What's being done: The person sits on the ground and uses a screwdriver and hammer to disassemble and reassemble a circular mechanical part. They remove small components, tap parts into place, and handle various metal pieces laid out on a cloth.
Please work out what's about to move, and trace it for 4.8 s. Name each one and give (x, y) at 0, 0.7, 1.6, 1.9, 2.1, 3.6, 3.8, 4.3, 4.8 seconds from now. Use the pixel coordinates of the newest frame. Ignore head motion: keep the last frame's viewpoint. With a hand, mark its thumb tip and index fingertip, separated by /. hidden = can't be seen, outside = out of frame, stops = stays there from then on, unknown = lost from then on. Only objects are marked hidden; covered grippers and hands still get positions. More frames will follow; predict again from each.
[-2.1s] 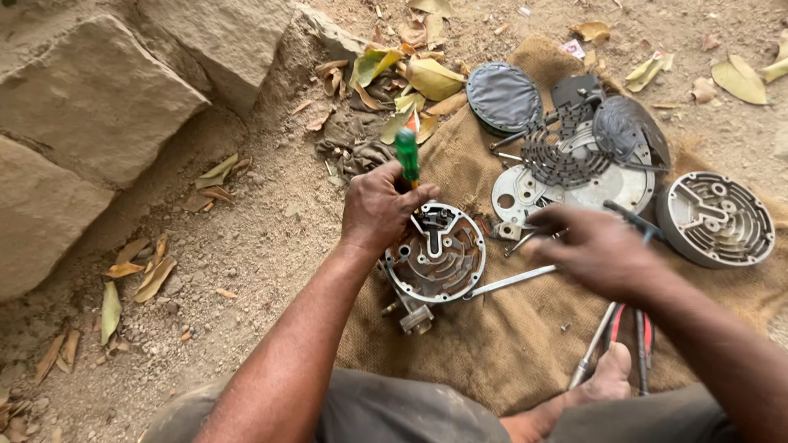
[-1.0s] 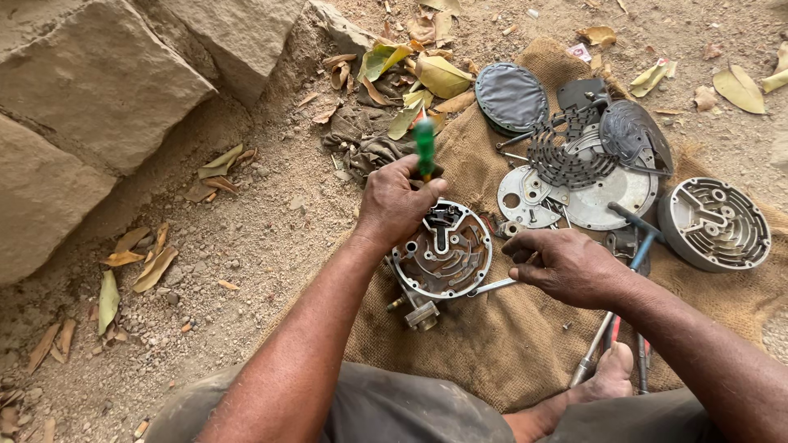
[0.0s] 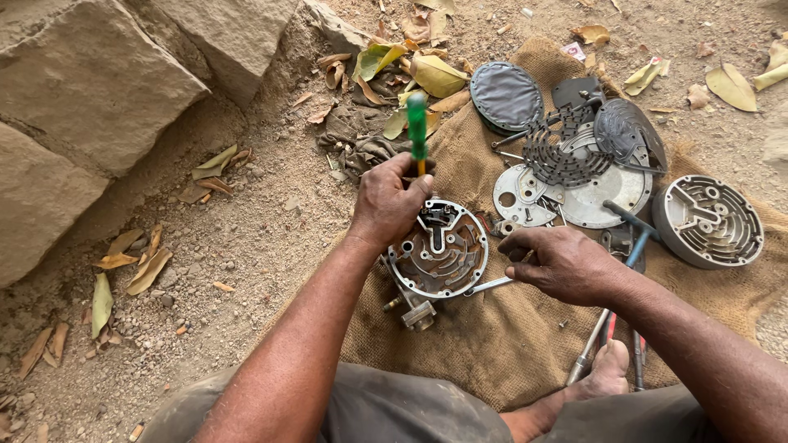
green-handled screwdriver with yellow shaft: (421, 160) (415, 167) (414, 161) (410, 166) (422, 160) (415, 165) (399, 172) stops
left hand: (436, 174)/(432, 170) (434, 182)/(420, 182) (431, 171)/(431, 166) (432, 178)/(422, 178) (429, 174)/(421, 176) (432, 181)/(418, 182) (430, 177)/(417, 176) stops

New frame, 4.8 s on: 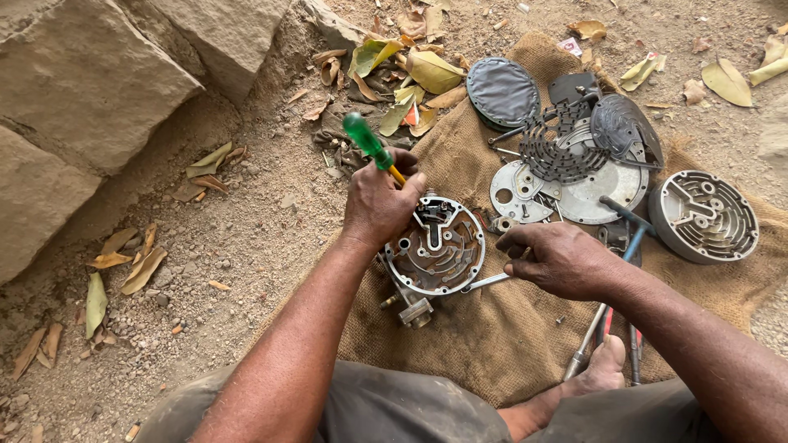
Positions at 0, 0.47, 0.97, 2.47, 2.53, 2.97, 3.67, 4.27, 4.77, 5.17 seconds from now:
green-handled screwdriver with yellow shaft: (392, 169) (373, 119) (403, 182) (398, 168) (388, 170) (480, 214) (522, 245) stops
left hand: (421, 172)/(414, 167) (396, 141)/(388, 152) (408, 197)/(398, 202) (397, 189)/(390, 197) (388, 192)/(380, 201) (473, 241)/(457, 241) (432, 210)/(418, 205) (426, 209)/(423, 204) (426, 210)/(422, 210) (427, 212)/(422, 211)
right hand: (503, 267)/(502, 247) (486, 267)/(485, 242) (435, 250)/(429, 227) (471, 221)/(471, 213) (472, 220)/(472, 214) (504, 165)/(500, 171) (441, 210)/(460, 211) (441, 205)/(454, 211) (440, 207)/(443, 202) (441, 207)/(445, 203)

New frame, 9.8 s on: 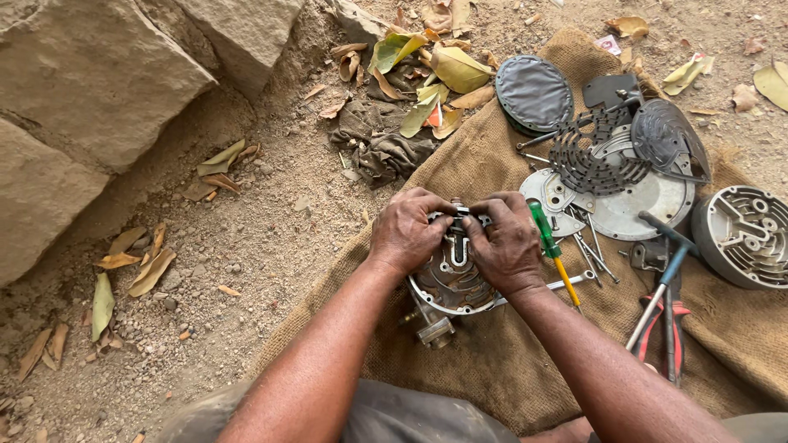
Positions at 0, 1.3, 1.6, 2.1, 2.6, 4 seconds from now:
green-handled screwdriver with yellow shaft: (558, 260) (558, 260) (558, 260) (558, 260) (566, 250) (576, 237)
left hand: (455, 221)/(450, 216) (441, 176)/(440, 191) (417, 176)/(426, 177) (459, 230)/(438, 227) (455, 224)/(452, 223) (448, 224)/(459, 207)
right hand: (469, 220)/(478, 213) (486, 209)/(484, 198) (516, 192)/(513, 194) (524, 245)/(530, 244) (546, 247)/(551, 241) (582, 212)/(609, 198)

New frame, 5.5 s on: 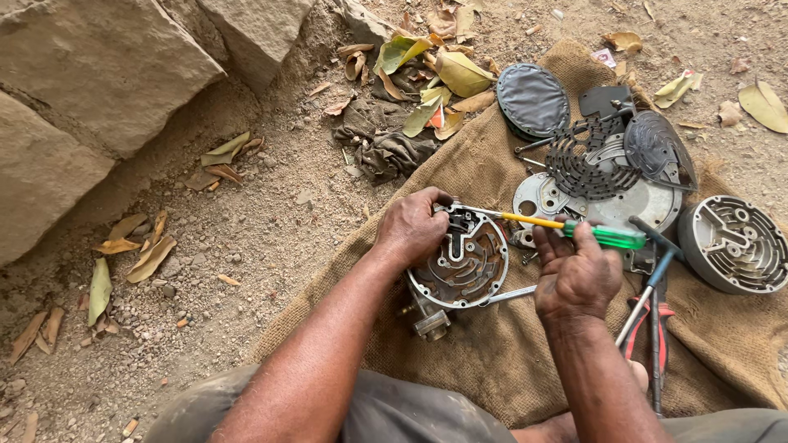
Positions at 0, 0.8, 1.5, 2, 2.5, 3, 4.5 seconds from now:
green-handled screwdriver with yellow shaft: (554, 225) (580, 226) outside (723, 202) (517, 266) (527, 257) (632, 193)
left hand: (437, 216)/(446, 202) (442, 170)/(444, 180) (561, 213)/(555, 237) (442, 189)/(442, 202) (415, 219)/(399, 227) (437, 216)/(407, 202) (440, 228)/(434, 204)
right hand: (584, 222)/(586, 225) (618, 227)/(612, 224) outside (662, 195)/(660, 199) (491, 274)/(496, 254) (497, 267)/(496, 253) (635, 172)/(627, 178)

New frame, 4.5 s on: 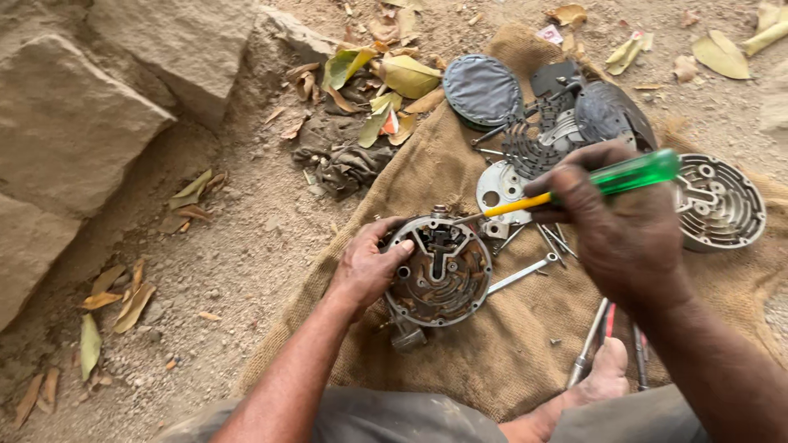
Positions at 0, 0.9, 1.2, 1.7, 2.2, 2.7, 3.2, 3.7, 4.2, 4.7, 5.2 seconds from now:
green-handled screwdriver with yellow shaft: (560, 194) (528, 217) (506, 248) (504, 251) (500, 268) (539, 232) (525, 235) (482, 285) (524, 244) (497, 270) (524, 220)
right hand: (563, 171)/(559, 177) (517, 227)/(503, 217) (500, 263)/(493, 254) (495, 266)/(489, 260) (487, 287)/(476, 280) (528, 250)/(518, 237) (515, 247)/(503, 237) (472, 298)/(461, 293) (513, 257)/(505, 249) (485, 287)/(476, 279) (526, 216)/(516, 211)

